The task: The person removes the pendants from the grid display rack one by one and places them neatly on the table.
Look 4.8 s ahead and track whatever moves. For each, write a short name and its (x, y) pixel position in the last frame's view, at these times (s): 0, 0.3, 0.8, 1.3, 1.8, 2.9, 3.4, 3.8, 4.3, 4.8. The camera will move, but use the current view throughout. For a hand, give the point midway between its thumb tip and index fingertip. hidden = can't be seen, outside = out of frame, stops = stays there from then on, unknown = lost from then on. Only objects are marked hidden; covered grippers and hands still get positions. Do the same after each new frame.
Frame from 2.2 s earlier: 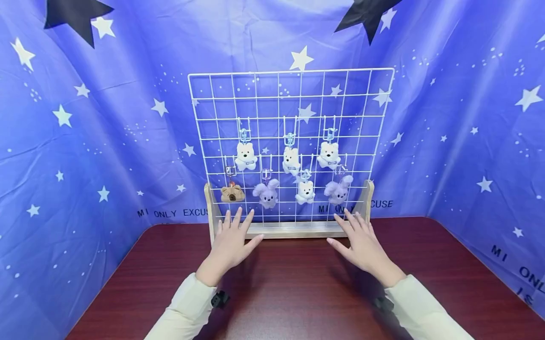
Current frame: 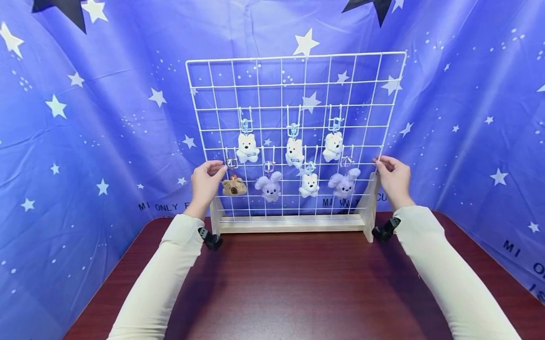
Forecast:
brown capybara plush pendant: (235, 186) (235, 186) (235, 186) (235, 186) (237, 187) (238, 190) (266, 207) (286, 223) (306, 237) (326, 252)
left hand: (227, 164) (228, 164) (229, 165) (231, 165) (232, 166) (233, 168) (262, 185) (286, 202) (309, 216) (329, 233)

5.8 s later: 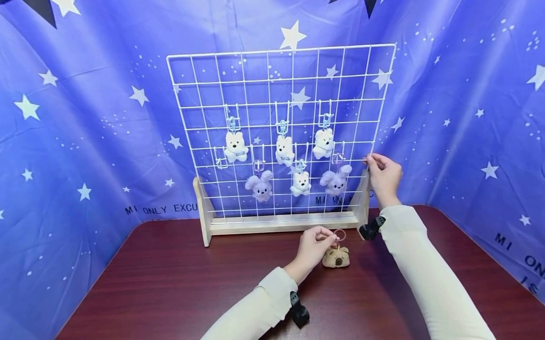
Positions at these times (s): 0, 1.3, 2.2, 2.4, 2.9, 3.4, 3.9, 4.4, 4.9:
left hand: (341, 238) (332, 234) (281, 190) (261, 173) (234, 138) (231, 127) (235, 123) stops

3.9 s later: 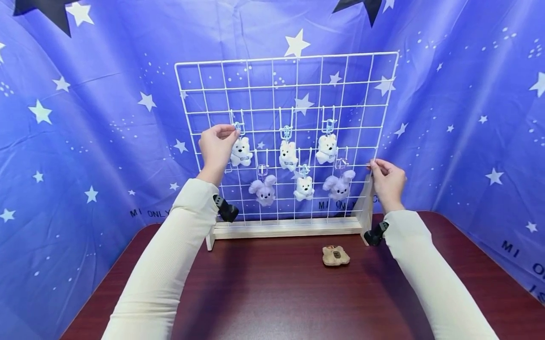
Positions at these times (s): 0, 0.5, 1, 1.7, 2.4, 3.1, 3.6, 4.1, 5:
white bear plush pendant: (242, 151) (243, 151) (245, 151) (245, 151) (246, 154) (266, 178) (284, 207) (296, 233) (311, 266)
left hand: (240, 128) (242, 128) (243, 127) (241, 126) (240, 129) (263, 155) (281, 186) (294, 213) (312, 249)

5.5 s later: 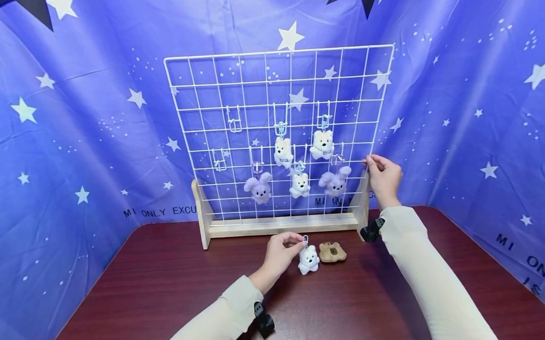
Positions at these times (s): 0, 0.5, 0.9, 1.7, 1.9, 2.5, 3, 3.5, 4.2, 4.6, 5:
left hand: (309, 244) (308, 234) (311, 232) (311, 237) (310, 236) (296, 215) (261, 181) (254, 169) stops

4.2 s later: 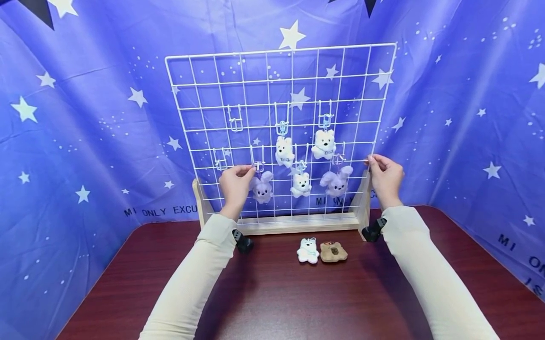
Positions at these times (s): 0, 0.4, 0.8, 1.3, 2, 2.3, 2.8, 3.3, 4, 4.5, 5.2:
purple bunny plush pendant: (261, 189) (262, 189) (261, 188) (259, 186) (262, 196) (265, 210) (272, 235) (277, 259) (281, 257) (282, 253) (283, 250)
left hand: (257, 166) (256, 167) (256, 166) (256, 164) (258, 175) (260, 187) (268, 215) (275, 238) (280, 233) (283, 226) (286, 229)

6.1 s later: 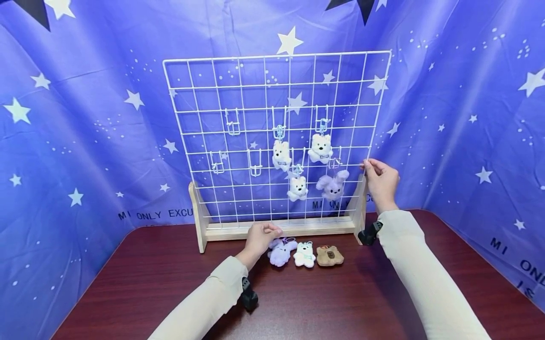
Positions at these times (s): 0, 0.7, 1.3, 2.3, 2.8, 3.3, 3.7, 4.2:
left hand: (284, 233) (281, 192) (281, 165) (281, 136) stops

